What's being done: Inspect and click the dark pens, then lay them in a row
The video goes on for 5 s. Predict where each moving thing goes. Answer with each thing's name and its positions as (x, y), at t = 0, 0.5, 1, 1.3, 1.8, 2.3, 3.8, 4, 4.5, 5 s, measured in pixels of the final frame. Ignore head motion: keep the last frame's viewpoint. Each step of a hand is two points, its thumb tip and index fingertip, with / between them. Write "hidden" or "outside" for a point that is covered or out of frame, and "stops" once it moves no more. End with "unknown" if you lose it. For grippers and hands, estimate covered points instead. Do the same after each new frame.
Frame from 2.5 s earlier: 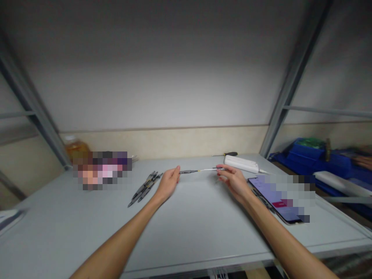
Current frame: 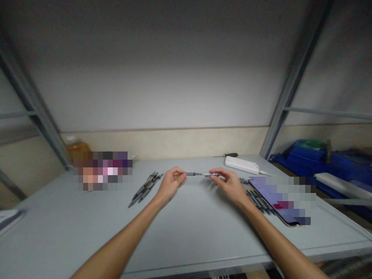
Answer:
dark grey click pen: (199, 174) (200, 174) (200, 175) (200, 178) (200, 178) (204, 180) (203, 178) (205, 180) (207, 180) (222, 171)
left hand: (187, 174)/(186, 176) (188, 174)/(185, 175) (188, 174)/(184, 175) (188, 175)/(184, 177) (188, 176)/(187, 177) (188, 177)/(191, 177) (192, 181)/(193, 184) (195, 183)/(196, 186) (196, 186)/(198, 185) (195, 185)/(194, 176)
right hand: (210, 176)/(209, 172) (210, 176)/(209, 169) (209, 178)/(208, 171) (209, 177)/(211, 188) (207, 179)/(206, 181) (210, 177)/(212, 186) (211, 171)/(214, 183) (212, 172)/(216, 184) (212, 171)/(217, 182) (229, 147)/(223, 153)

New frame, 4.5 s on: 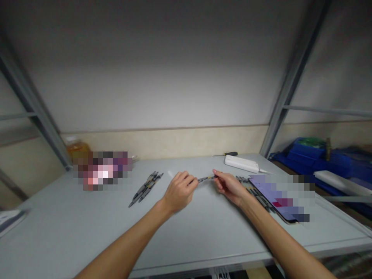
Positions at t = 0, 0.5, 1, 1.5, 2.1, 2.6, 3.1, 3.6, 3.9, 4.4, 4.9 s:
dark grey click pen: (207, 179) (221, 170) (222, 170) (221, 171) (219, 172) (225, 177) (231, 180) (232, 179) (233, 181) (234, 184) (234, 184)
left hand: (196, 185)/(198, 185) (195, 184)/(194, 175) (191, 180)/(190, 182) (190, 181)/(189, 183) (189, 182)/(188, 184) (174, 178)/(174, 176) (167, 179)/(170, 176) (164, 180)/(169, 175) (163, 179)/(168, 175) (168, 180)/(177, 175) (195, 184)/(195, 180)
right hand: (212, 170)/(217, 181) (228, 146)/(223, 152) (223, 144)/(225, 155) (220, 146)/(225, 155) (216, 152)/(211, 157) (222, 178)/(224, 177) (229, 178)/(232, 178) (231, 179)/(229, 174) (223, 176)/(223, 171) (200, 183)/(198, 179) (198, 185)/(197, 184)

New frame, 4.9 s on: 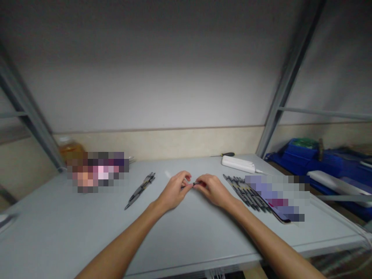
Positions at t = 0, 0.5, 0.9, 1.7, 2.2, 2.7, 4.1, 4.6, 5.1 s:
dark grey click pen: (191, 184) (193, 179) (196, 185) (197, 187) (196, 188) (195, 185) (195, 174) (195, 174) (194, 169)
left hand: (192, 185)/(193, 181) (186, 179)/(188, 181) (196, 188)/(192, 188) (196, 187)/(193, 193) (193, 183)/(192, 194) (190, 182)/(188, 193) (178, 167)/(181, 177) (179, 169)/(177, 182) (172, 164)/(171, 177)
right hand: (195, 186)/(195, 185) (197, 186)/(197, 180) (199, 186)/(202, 189) (200, 183)/(203, 188) (201, 184)/(203, 187) (201, 183)/(204, 186) (204, 176)/(203, 174) (206, 174)/(204, 171) (210, 170)/(210, 167)

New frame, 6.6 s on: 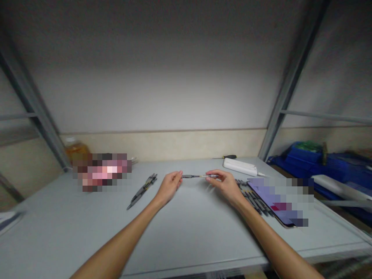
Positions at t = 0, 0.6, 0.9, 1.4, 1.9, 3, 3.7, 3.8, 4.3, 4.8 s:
dark grey click pen: (198, 177) (197, 175) (196, 176) (196, 176) (197, 178) (199, 180) (206, 179) (218, 177) stops
left hand: (183, 171)/(181, 183) (185, 173)/(182, 174) (183, 174)/(181, 174) (183, 174)/(181, 174) (185, 176)/(182, 177) (187, 177)/(184, 178) (196, 185)/(194, 183) (196, 185)/(194, 184) (189, 181)/(187, 186) (189, 183)/(187, 188)
right hand: (206, 178)/(206, 175) (207, 175)/(203, 178) (207, 175)/(207, 185) (208, 174)/(208, 187) (207, 175)/(207, 188) (206, 179)/(208, 186) (217, 165)/(216, 168) (223, 159)/(221, 163) (220, 149)/(222, 161) (219, 150)/(222, 161)

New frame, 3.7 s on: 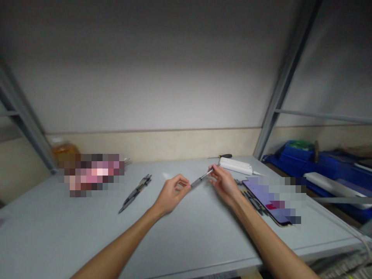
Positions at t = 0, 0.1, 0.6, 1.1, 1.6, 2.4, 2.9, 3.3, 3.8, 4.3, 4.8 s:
dark grey click pen: (201, 179) (213, 177) (210, 175) (211, 175) (209, 175) (220, 182) (222, 181) hidden hidden hidden hidden
left hand: (190, 186)/(188, 184) (191, 186)/(189, 184) (184, 182)/(182, 187) (184, 184)/(181, 189) (183, 185)/(181, 190) (178, 183)/(179, 184) (178, 185)/(180, 187) (178, 185)/(180, 188) (171, 183)/(173, 183) (150, 184)/(155, 175) (148, 183)/(155, 176)
right hand: (212, 165)/(211, 168) (218, 159)/(216, 163) (215, 148)/(217, 161) (214, 150)/(217, 161) (214, 147)/(211, 160) (218, 185)/(220, 178) (226, 183)/(219, 182) (228, 184)/(216, 177) (220, 181)/(214, 176) (207, 185)/(204, 182) (206, 188)/(202, 185)

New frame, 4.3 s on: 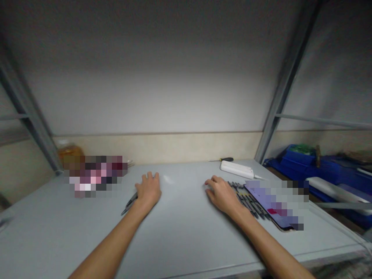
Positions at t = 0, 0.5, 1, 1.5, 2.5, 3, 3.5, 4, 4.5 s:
dark grey click pen: hidden hidden hidden hidden (192, 193) (195, 187) (195, 193) (195, 194) (194, 190)
left hand: (152, 187)/(157, 177) (151, 185)/(157, 179) (150, 182)/(155, 177) (154, 183)/(161, 176) (202, 201)/(201, 196) (188, 187)/(190, 186) (192, 193)/(189, 195) (191, 194)/(187, 197) (190, 190)/(191, 190)
right hand: (209, 189)/(206, 186) (208, 191)/(203, 189) (207, 192)/(202, 190) (207, 193)/(202, 190) (194, 194)/(201, 205) (204, 181)/(208, 196) (196, 195)/(202, 199) (195, 197)/(202, 202) (198, 193)/(205, 197)

